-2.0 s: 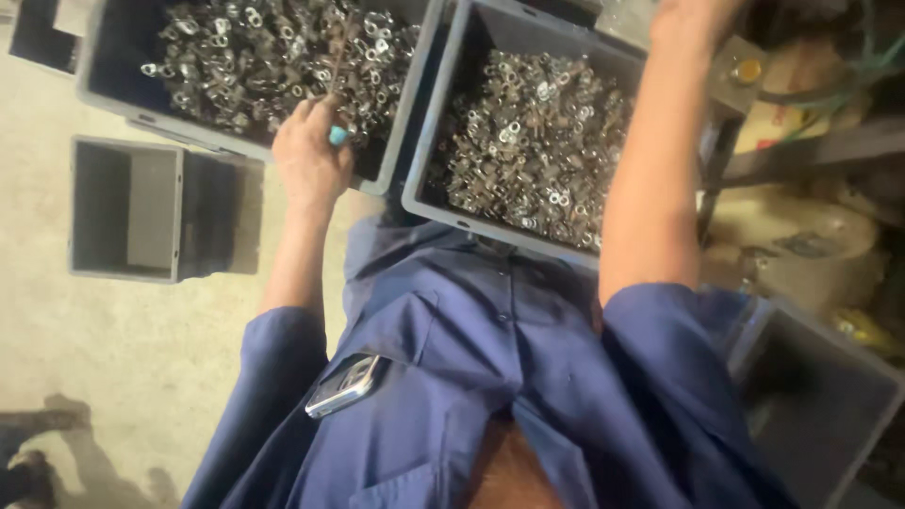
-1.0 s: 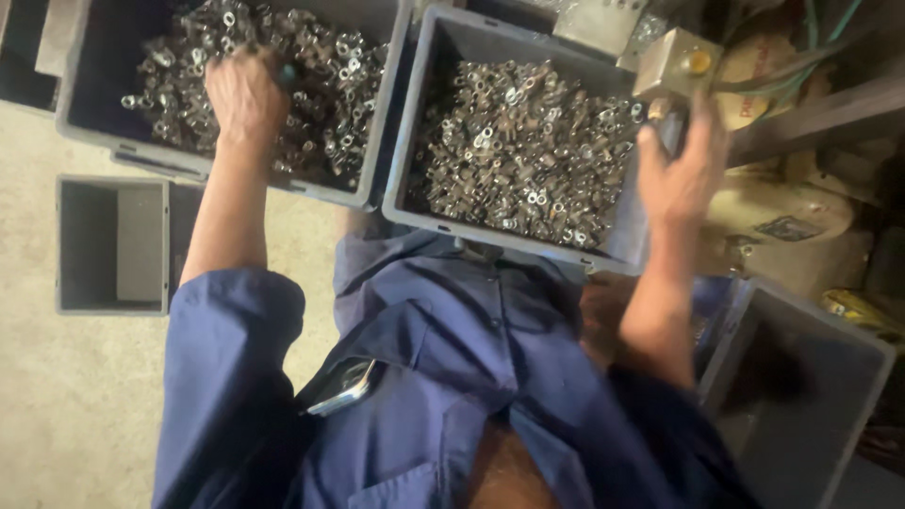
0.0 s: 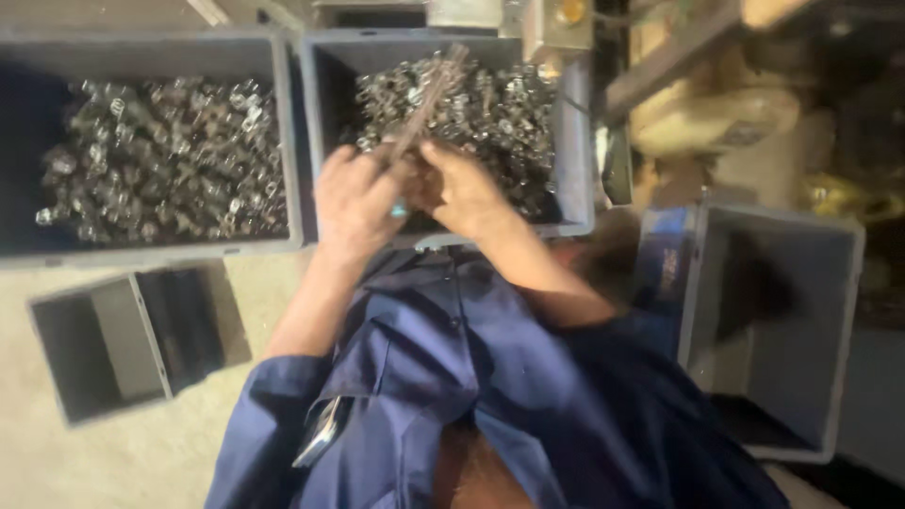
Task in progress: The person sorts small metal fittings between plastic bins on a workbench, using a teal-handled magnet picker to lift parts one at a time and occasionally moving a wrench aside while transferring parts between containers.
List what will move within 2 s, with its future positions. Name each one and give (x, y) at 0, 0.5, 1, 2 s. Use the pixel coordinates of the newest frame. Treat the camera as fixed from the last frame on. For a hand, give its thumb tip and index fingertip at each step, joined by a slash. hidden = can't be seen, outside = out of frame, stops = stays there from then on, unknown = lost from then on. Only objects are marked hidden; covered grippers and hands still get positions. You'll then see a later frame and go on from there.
teal-handled picker tool: (412, 139) (311, 169) (292, 172) (258, 180)
handful of small metal fittings: (413, 173) (558, 141) (588, 159) hidden
left hand: (399, 187)/(401, 167) (318, 217)/(314, 201) (31, 340)/outside (277, 213)/(271, 189)
right hand: (426, 144)/(399, 141) (550, 150)/(560, 126) (575, 157)/(591, 143) (426, 46)/outside

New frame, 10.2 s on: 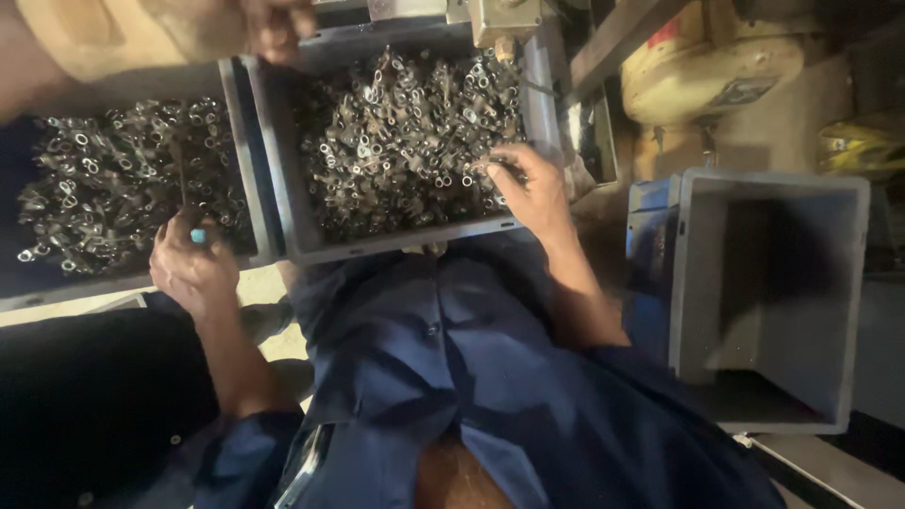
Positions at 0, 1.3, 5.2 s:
handful of small metal fittings: (495, 165) (450, 27) (510, 174)
left hand: (203, 225)/(194, 212) (204, 210)/(188, 195) unknown
right hand: (492, 169)/(494, 150) (426, 52)/outside (496, 172)/(503, 152)

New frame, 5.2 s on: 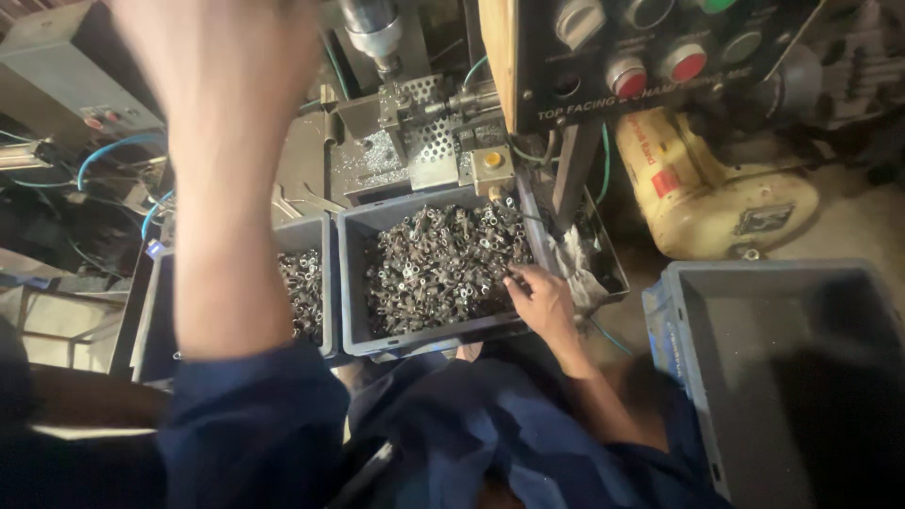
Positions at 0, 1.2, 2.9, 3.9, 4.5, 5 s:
teal-handled picker tool: hidden (292, 320) (228, 349) stops

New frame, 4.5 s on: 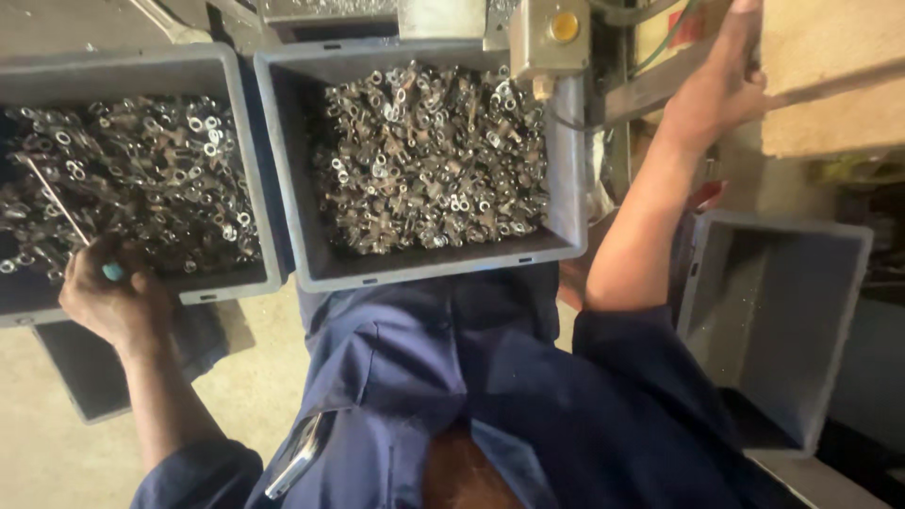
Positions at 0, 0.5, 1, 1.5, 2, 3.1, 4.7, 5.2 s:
teal-handled picker tool: (85, 240) (87, 236) (105, 235) (108, 231) (102, 227) (85, 267) (10, 228) outside
left hand: (124, 266)/(119, 248) (130, 256)/(126, 245) (147, 251)/(135, 238) (150, 247)/(133, 231) (143, 239)/(131, 229) (124, 258)/(116, 249) (62, 246)/(67, 230) (50, 218)/(11, 202)
right hand: (747, 11)/(773, 16) (717, 16)/(713, 8) (739, 51)/(739, 50) (751, 23)/(751, 23) (756, 18)/(755, 20) (419, 240)/(448, 230) unknown

